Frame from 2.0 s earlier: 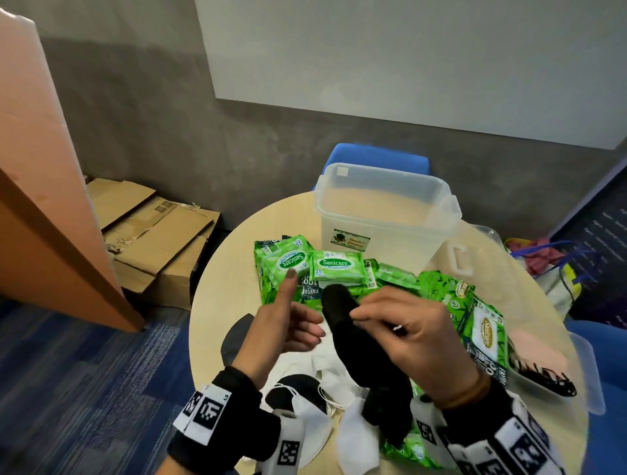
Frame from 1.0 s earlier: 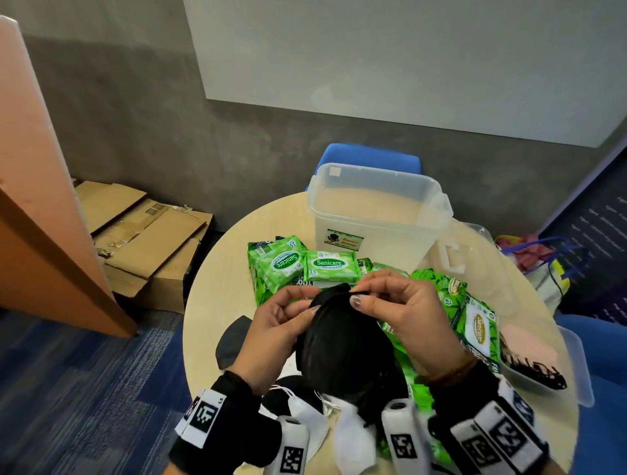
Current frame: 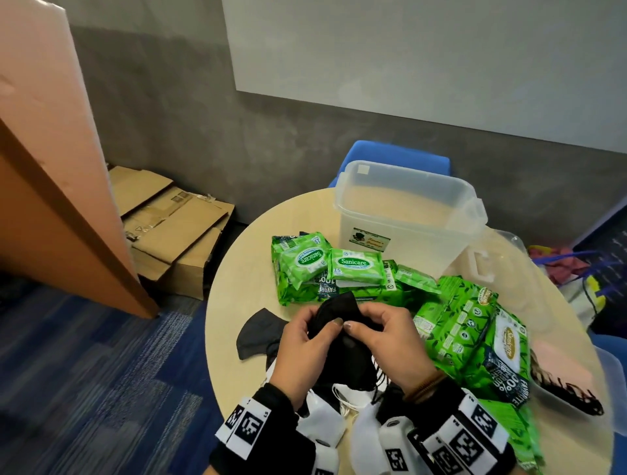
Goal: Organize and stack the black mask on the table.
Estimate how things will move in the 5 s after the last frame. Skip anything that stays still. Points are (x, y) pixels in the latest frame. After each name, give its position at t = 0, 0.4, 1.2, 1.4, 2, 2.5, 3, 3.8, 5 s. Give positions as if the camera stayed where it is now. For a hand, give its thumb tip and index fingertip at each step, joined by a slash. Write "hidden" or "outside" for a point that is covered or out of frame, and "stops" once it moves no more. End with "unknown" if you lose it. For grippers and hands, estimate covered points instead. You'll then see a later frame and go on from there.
stack of black masks: (345, 343) (249, 368) (207, 404) (217, 375) (313, 316) (307, 341) (296, 346) (208, 387) (347, 367)
black mask: (261, 334) (261, 334) (235, 318) (239, 299) (330, 308) hidden hidden hidden hidden
black mask: (308, 392) (308, 392) (308, 392) (308, 392) (308, 392) (308, 392) (308, 392) (308, 392) (353, 358)
left hand: (343, 321)/(339, 313) (248, 355)/(251, 351) (185, 393)/(199, 383) (196, 366)/(212, 356) (303, 318)/(315, 317) (296, 329)/(306, 328) (299, 336)/(292, 310) (203, 382)/(202, 362) (324, 326)/(339, 322)
right hand: (344, 326)/(337, 315) (270, 296)/(269, 293) (252, 309)/(252, 304) (267, 295)/(261, 290) (310, 345)/(301, 325) (290, 373)/(291, 340) (311, 330)/(305, 291) (329, 368)/(328, 367) (348, 335)/(337, 295)

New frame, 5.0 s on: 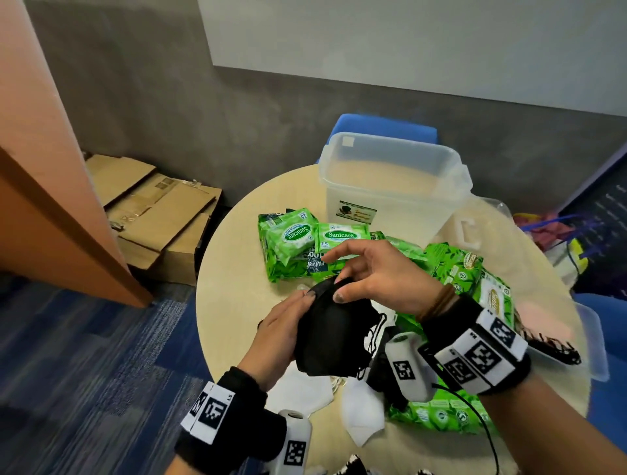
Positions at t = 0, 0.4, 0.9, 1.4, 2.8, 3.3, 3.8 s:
stack of black masks: (335, 331) (327, 327) (263, 366) (199, 427) (341, 284) (358, 304) (345, 290)
black mask: (274, 323) (274, 323) (274, 323) (272, 326) (396, 288) (364, 297) hidden
left hand: (312, 294)/(326, 290) (318, 307)/(322, 290) (255, 352)/(247, 346) (185, 418)/(177, 412) (328, 263)/(336, 259) (357, 284)/(351, 273) (332, 270)/(333, 255)
right hand: (334, 300)/(322, 263) (324, 281)/(321, 262) (286, 375)/(289, 359) (269, 317)/(281, 304) (401, 261)/(389, 246) (356, 265)/(356, 232) (361, 287)/(348, 250)

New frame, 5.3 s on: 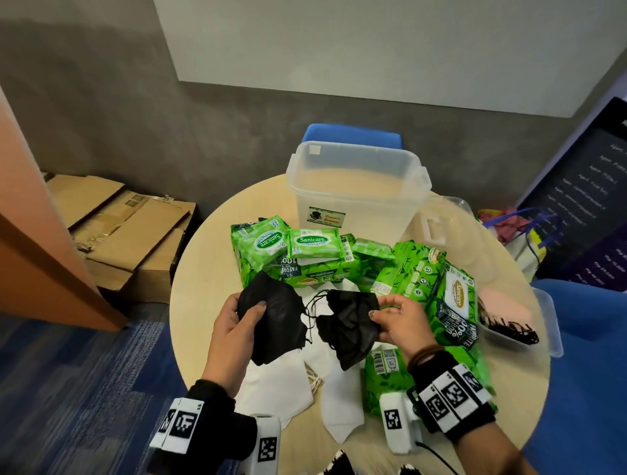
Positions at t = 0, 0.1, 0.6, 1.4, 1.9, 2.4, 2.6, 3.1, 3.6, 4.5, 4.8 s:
stack of black masks: (272, 318) (270, 319) (284, 322) (309, 275) (305, 313) (296, 315) (310, 313) (304, 302) (300, 304) (204, 370) (199, 369)
black mask: (349, 325) (355, 325) (347, 296) (321, 272) (311, 308) (344, 305) (314, 311) hidden hidden hidden hidden
bunch of white masks: (325, 299) (325, 299) (325, 299) (325, 299) (325, 299) (325, 299) (325, 299) (325, 299) (325, 299) (325, 299) (300, 298)
left hand: (262, 302)/(263, 294) (253, 304)/(243, 285) (271, 312)/(287, 298) (316, 274)/(316, 306) (290, 296)/(307, 297) (257, 269)/(301, 277) (288, 281)/(304, 279) (282, 276)/(300, 278) (302, 282)/(298, 271) (196, 358)/(191, 340) (189, 358)/(184, 343)
right hand: (372, 316)/(374, 306) (379, 314)/(385, 302) (367, 291)/(365, 276) (308, 298)/(310, 309) (313, 272)/(312, 255) (336, 269)/(332, 261) (311, 280)/(307, 268) (320, 273)/(322, 264) (295, 264)/(292, 257) (320, 301)/(349, 289) (322, 325)/(339, 306)

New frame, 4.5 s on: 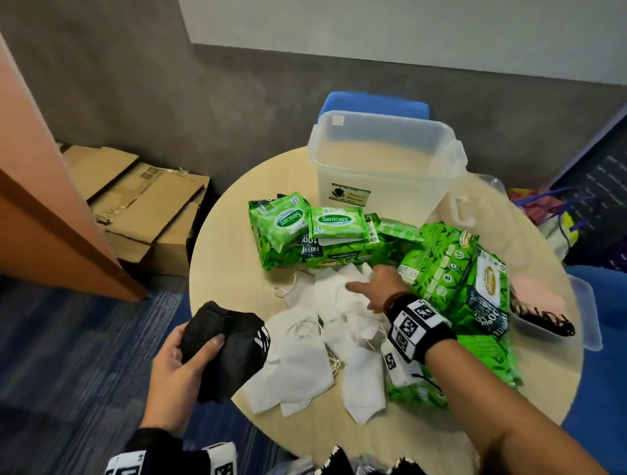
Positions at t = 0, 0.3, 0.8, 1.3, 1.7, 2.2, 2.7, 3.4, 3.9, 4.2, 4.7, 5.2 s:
stack of black masks: (227, 351) (222, 349) (232, 342) (297, 350) (271, 324) (259, 326) (272, 336) (344, 317) (425, 329) (482, 317) (623, 292) outside
bunch of white masks: (348, 292) (341, 292) (422, 255) (355, 307) (355, 307) (355, 307) (369, 290) (373, 294) stops
left hand: (219, 339)/(214, 320) (213, 339)/(207, 323) (226, 330)/(222, 314) (298, 343)/(292, 326) (266, 322)/(269, 310) (253, 323)/(269, 304) (268, 323)/(275, 326) (333, 303)/(335, 291) (413, 315)/(415, 301) (473, 286)/(463, 291) (587, 294)/(555, 286) (609, 264)/(588, 254)
right hand: (343, 283)/(372, 272) (343, 307)/(360, 288) (427, 257)/(431, 247) (358, 300)/(380, 265) (342, 364)/(362, 340) (371, 321)/(374, 324) (387, 305)/(391, 304) (350, 323)/(354, 288) (427, 312)/(418, 277) (478, 310)/(474, 276) (597, 302)/(598, 285) outside

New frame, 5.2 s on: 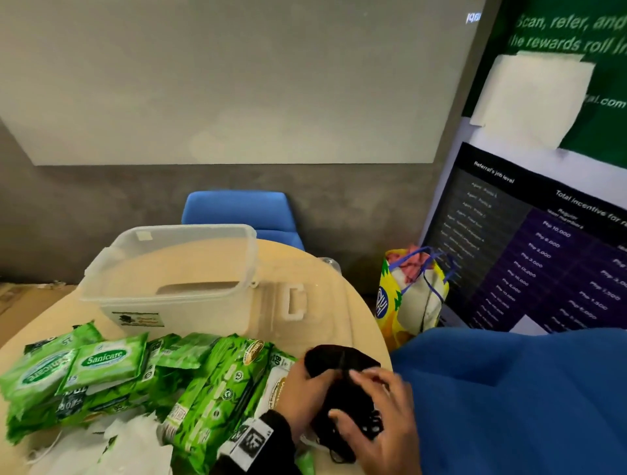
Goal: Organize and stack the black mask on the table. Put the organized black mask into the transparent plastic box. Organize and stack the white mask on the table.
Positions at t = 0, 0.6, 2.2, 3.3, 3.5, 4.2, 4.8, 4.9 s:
stack of black masks: (345, 392) (345, 410) hidden (348, 402) stops
white mask: (69, 452) (69, 452) (69, 452) (9, 462) outside outside outside outside
left hand: (343, 376)/(342, 359) (337, 397)/(321, 365) outside outside outside outside outside outside
right hand: (334, 407)/(344, 375) (372, 397)/(364, 390) (153, 445)/(141, 438) (65, 432)/(52, 468) outside/(26, 462) outside outside outside

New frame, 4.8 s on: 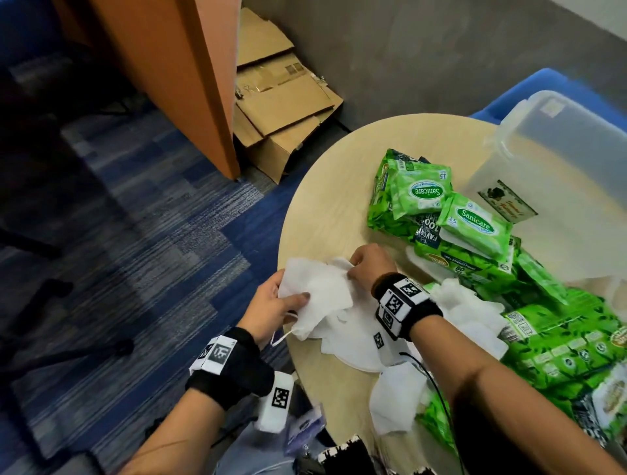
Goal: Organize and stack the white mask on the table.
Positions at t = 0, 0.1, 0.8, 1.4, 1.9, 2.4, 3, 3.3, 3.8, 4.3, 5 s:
white mask: (316, 293) (317, 291) (413, 262) (585, 291) (544, 296) (466, 261) (424, 255) (318, 224) (286, 252) (290, 255) (347, 262)
white mask: (351, 279) (356, 274) (541, 276) outside (577, 298) hidden hidden hidden hidden hidden hidden
white mask: hidden hidden hidden hidden hidden (385, 298) (385, 298) (385, 298) (385, 298) (394, 292) (414, 284)
left hand: (310, 296)/(307, 276) (306, 283)/(309, 273) (415, 239)/(401, 235) (615, 348)/outside (549, 295)/(543, 287) (477, 249)/(470, 241) (422, 248)/(429, 231) (313, 217)/(318, 198) (282, 247)/(285, 232) (286, 251)/(289, 238) (338, 254)/(326, 225)
right hand: (353, 273)/(351, 270) (361, 265)/(361, 264) (562, 268)/(563, 267) (586, 290)/(584, 276) (545, 289)/(549, 274) (526, 297)/(550, 275) (448, 253)/(456, 226) (456, 279)/(454, 279) (396, 272)/(397, 273) (402, 277)/(410, 262) (428, 273)/(431, 269)

